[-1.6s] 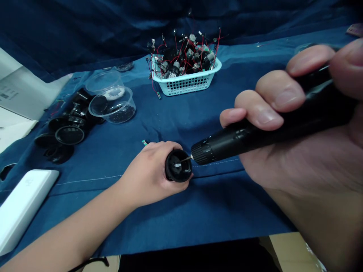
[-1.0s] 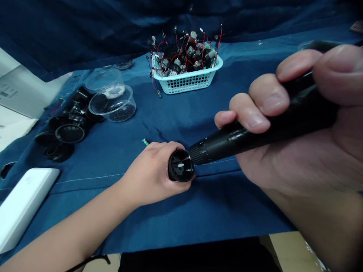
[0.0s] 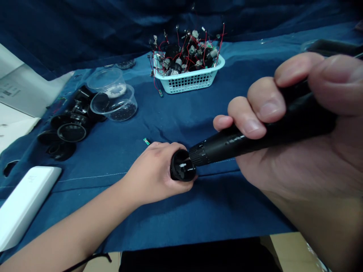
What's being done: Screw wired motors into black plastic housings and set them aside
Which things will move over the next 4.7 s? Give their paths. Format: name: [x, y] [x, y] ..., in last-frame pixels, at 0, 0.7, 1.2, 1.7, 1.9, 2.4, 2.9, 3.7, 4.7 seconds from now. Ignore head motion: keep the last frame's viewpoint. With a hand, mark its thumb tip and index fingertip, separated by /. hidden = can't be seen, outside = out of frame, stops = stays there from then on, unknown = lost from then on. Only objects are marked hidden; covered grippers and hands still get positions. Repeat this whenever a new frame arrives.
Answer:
black electric screwdriver: [275, 127] [276, 129] [238, 114] [228, 111] [223, 111] [218, 118] stops
black housing with wired motor: [183, 165] [183, 166] [176, 156] [135, 123] [122, 119] [129, 123] [140, 125] [139, 116] [142, 123]
left hand: [192, 176]/[187, 161] [191, 176]/[186, 160] [189, 166]/[176, 148] [125, 113]/[145, 124] [89, 100]/[144, 119] [110, 109]/[150, 123] [126, 112]/[157, 121] [118, 112]/[146, 108] [127, 112]/[157, 129]

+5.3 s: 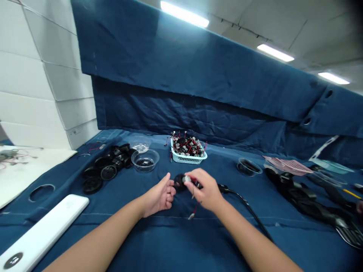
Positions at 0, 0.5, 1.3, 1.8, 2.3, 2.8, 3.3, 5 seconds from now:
black housing with wired motor: [183, 181] [189, 142] [189, 146] hidden hidden hidden hidden hidden
round black plastic housing: hidden hidden hidden hidden hidden hidden [108, 173] [120, 182]
left hand: [171, 172]/[177, 189] [172, 173]/[179, 188] [174, 175]/[179, 189] [175, 179]/[178, 188] [175, 180]/[171, 183] [130, 158]/[129, 154] [111, 178]/[107, 169] outside
right hand: [187, 181]/[184, 176] [188, 141]/[191, 143] [187, 147]/[189, 146] [199, 162]/[195, 161] [173, 196]/[178, 203] [173, 196]/[178, 204] [173, 196]/[177, 205] [173, 198]/[177, 208]

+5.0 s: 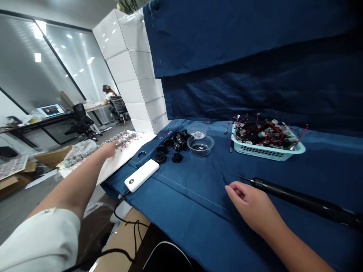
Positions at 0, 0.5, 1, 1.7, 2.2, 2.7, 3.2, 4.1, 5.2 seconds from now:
silver motor with red wires: hidden hidden [114, 145] [157, 160] [209, 177] [221, 185] [231, 178] [231, 178] [223, 182]
left hand: [123, 148]/[120, 145] [121, 150]/[118, 147] [118, 145]/[115, 144] [160, 162]/[159, 155] [208, 184]/[213, 176] [218, 190]/[223, 185] [200, 126]/[202, 123] unknown
right hand: [227, 187]/[233, 199] [227, 188]/[231, 198] [226, 187]/[232, 199] [226, 187]/[232, 200] [230, 181]/[224, 183] [221, 186]/[217, 188] [228, 180]/[229, 184] [226, 180]/[230, 182] [229, 189]/[235, 195]

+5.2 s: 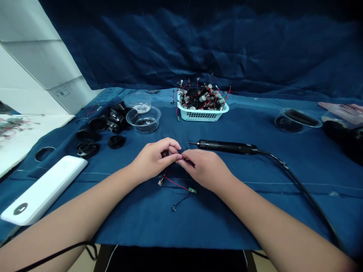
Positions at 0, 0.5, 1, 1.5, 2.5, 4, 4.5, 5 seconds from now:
silver motor with red wires: [173, 156] [173, 156] [129, 102] [176, 152] [178, 161] stops
small white plastic shaft piece: hidden hidden [187, 147] [186, 151] [184, 158] stops
left hand: [181, 156]/[179, 150] [181, 162]/[167, 158] [140, 112]/[137, 105] [174, 159]/[172, 158] [176, 167]/[172, 169] [182, 164]/[172, 162] stops
right hand: [179, 161]/[184, 165] [186, 150]/[183, 148] [185, 146]/[189, 148] [185, 155]/[188, 151] [185, 161]/[186, 161] [187, 164]/[184, 162] [191, 162]/[186, 161] [191, 163]/[186, 164]

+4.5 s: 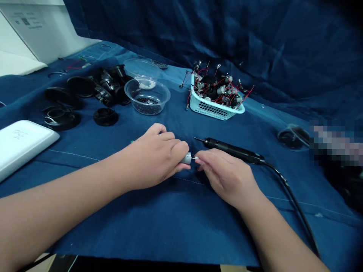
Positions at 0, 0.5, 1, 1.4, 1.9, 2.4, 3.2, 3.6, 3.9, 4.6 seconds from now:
silver motor with red wires: [187, 158] [187, 158] [187, 165] [186, 162] [186, 157] [186, 159] [183, 157] [193, 158] [192, 150] [192, 160]
small white plastic shaft piece: [196, 158] [194, 158] [192, 164] [192, 161] [193, 158] [191, 162] [190, 163] [197, 159] [203, 156] hidden
left hand: [190, 165]/[175, 159] [188, 165]/[174, 160] [185, 163]/[176, 160] [183, 157]/[182, 161] [182, 153]/[181, 153] [186, 159]/[181, 158] [183, 150]/[188, 152] [187, 153]/[203, 150] [182, 150]/[191, 142] [180, 142]/[195, 132]
right hand: [201, 163]/[194, 160] [200, 164]/[193, 164] [196, 167]/[193, 178] [192, 168]/[196, 181] [192, 163]/[190, 163] [194, 165]/[193, 170] [196, 153]/[187, 167] [180, 164]/[187, 160] [188, 156]/[191, 156] [182, 164]/[189, 167]

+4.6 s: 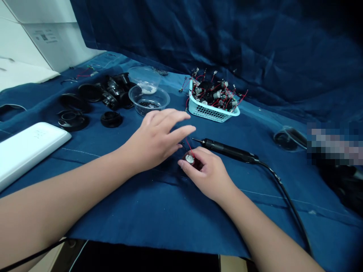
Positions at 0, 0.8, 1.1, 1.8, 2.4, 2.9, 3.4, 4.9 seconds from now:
silver motor with red wires: [189, 159] [192, 157] [195, 160] [199, 165] [200, 165] [201, 164] [202, 165] [199, 153]
left hand: [179, 142]/[192, 132] [184, 164]/[187, 157] [186, 165]/[188, 161] [188, 171]/[194, 166] [188, 168]/[192, 167] [190, 167]/[193, 165] [191, 166]/[193, 165] [189, 164]/[195, 151]
right hand: [180, 162]/[187, 166] [184, 158]/[191, 160] [184, 159]/[199, 164] [190, 165]/[203, 176] [191, 165]/[203, 176] [190, 163]/[202, 175] [190, 164]/[200, 175] [189, 153]/[201, 169]

